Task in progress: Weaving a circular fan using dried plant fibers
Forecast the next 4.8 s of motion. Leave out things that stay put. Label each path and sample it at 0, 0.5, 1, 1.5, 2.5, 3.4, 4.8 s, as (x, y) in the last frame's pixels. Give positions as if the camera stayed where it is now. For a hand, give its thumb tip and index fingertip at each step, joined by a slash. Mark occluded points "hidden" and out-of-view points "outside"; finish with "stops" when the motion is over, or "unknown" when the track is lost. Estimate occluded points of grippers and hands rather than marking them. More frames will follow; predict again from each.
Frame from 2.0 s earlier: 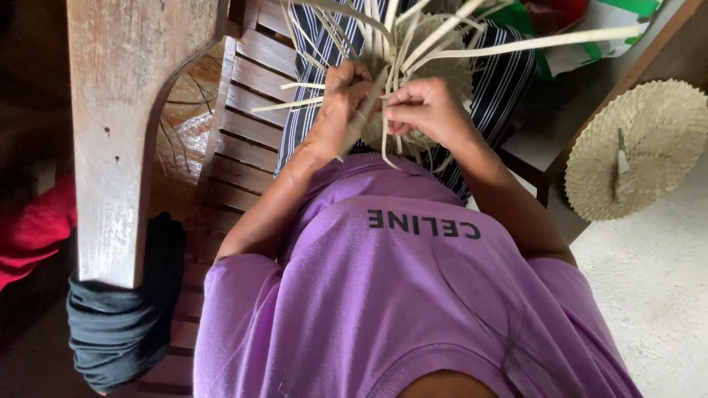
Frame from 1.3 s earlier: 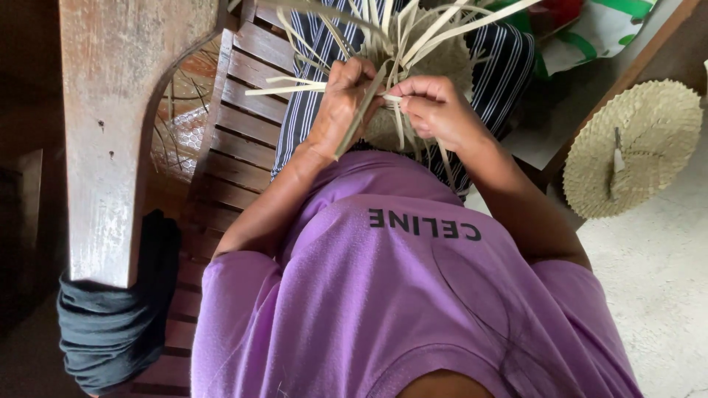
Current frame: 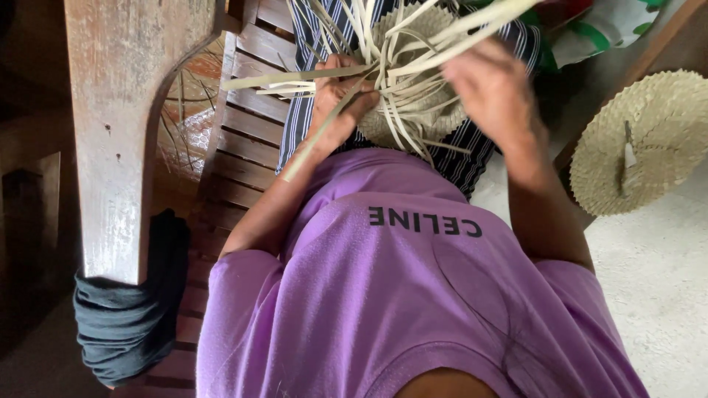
left hand: (376, 96)/(373, 100) (372, 94)/(368, 99) (379, 99)/(376, 89) (384, 107)/(378, 103) (378, 110)/(375, 98) stops
right hand: (451, 64)/(448, 65) (389, 107)/(389, 86) (402, 92)/(388, 84) (379, 93)/(386, 92) (382, 96)/(390, 95) (375, 96)/(381, 99) (384, 100)/(382, 98)

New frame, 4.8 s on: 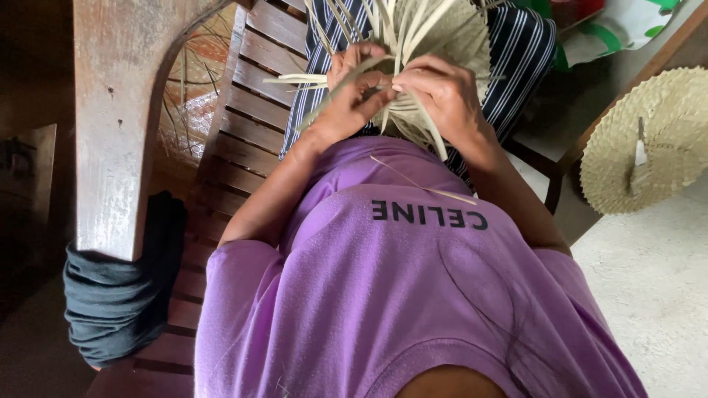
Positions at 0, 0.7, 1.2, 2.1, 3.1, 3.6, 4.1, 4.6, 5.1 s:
partly woven round fan with loose fiber strips: (425, 66) (429, 61) (430, 63) (435, 64) (437, 59) (439, 61) stops
left hand: (395, 94)/(394, 87) (397, 82)/(394, 82) (401, 95)/(393, 87) (400, 91)/(394, 86) (404, 96)/(399, 87) (397, 72)/(391, 80) (396, 78)/(392, 69) (403, 86)/(378, 69) (397, 83)/(406, 67)
right hand: (398, 79)/(397, 77) (410, 77)/(403, 67) (394, 63)/(400, 67) (407, 92)/(413, 87) (412, 58)/(410, 60) (408, 94)/(413, 94) (416, 75)/(417, 72) (403, 71)/(409, 67) (410, 71)/(409, 68)

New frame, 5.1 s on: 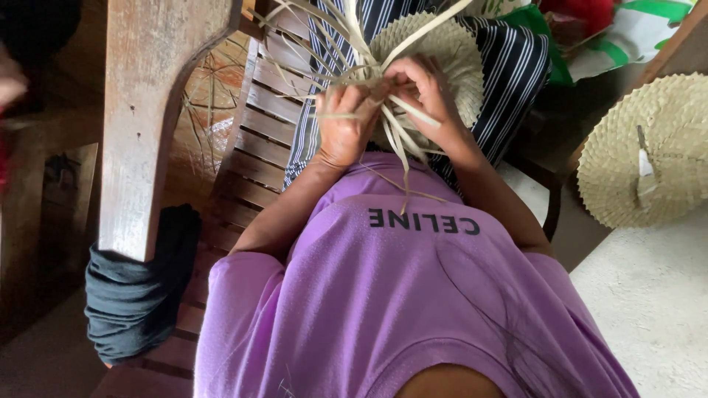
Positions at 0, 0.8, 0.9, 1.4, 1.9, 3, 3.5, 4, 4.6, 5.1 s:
partly woven round fan with loose fiber strips: (423, 77) (419, 77) (419, 78) (414, 78) (419, 79) (420, 79) (420, 75) (410, 77) (412, 76) (405, 76)
left hand: (381, 98)/(386, 83) (381, 79)/(361, 75) (375, 74)/(362, 77) (324, 127)/(339, 136) (376, 107)/(370, 98) (381, 67)/(371, 63) (396, 85)/(392, 90) (369, 86)/(366, 94) (371, 95)/(376, 95) (373, 90)/(373, 87)
right hand: (393, 87)/(390, 84) (387, 86)/(384, 78) (380, 90)/(380, 84) (375, 92)/(376, 87) (378, 124)/(397, 86) (461, 107)/(466, 24) (390, 81)/(393, 76) (392, 87)/(395, 89) (386, 100)/(383, 99) (379, 94)/(376, 91)

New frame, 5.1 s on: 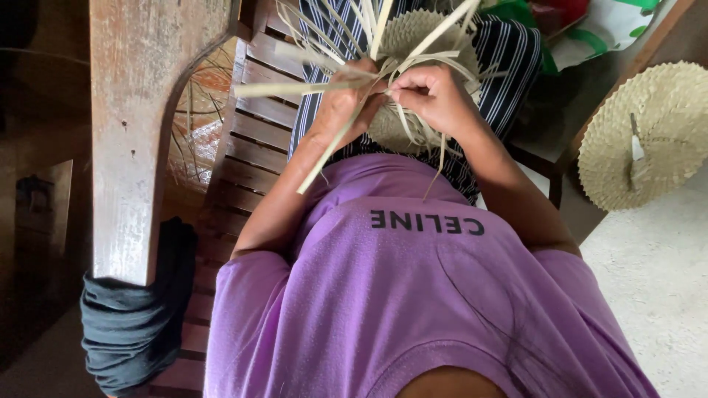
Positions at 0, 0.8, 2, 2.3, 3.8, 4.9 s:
left hand: (386, 92)/(388, 90) (383, 104)/(382, 82) (387, 94)/(371, 96) (388, 90)/(380, 84) (382, 88)/(378, 95) (384, 92)/(368, 109)
right hand: (392, 96)/(387, 93) (399, 74)/(395, 80) (393, 81)/(386, 76) (395, 85)/(406, 93) (392, 84)/(395, 82) (382, 65)/(380, 63)

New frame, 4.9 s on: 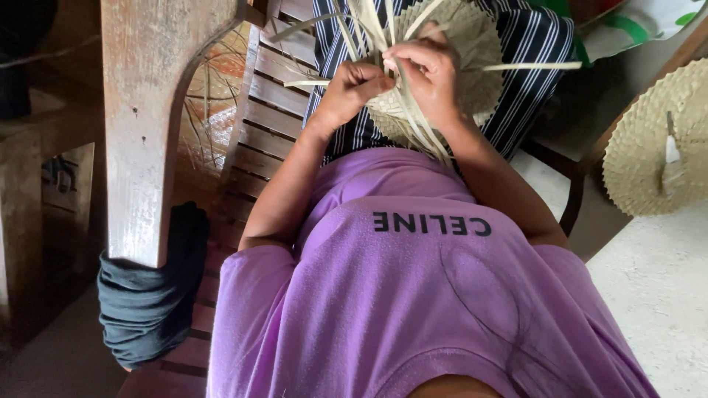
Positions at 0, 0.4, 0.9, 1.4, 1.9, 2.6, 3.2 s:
left hand: (394, 82)/(376, 99) (394, 96)/(392, 100) (397, 97)/(388, 110) (396, 100)/(396, 104) (390, 104)/(394, 102) (388, 105)/(392, 111) (388, 111)/(379, 118)
right hand: (393, 53)/(390, 50) (448, 71)/(457, 56) (410, 87)/(408, 88) (412, 93)/(401, 92) (396, 109)/(398, 101) (392, 113)/(397, 106) (384, 83)/(386, 87)

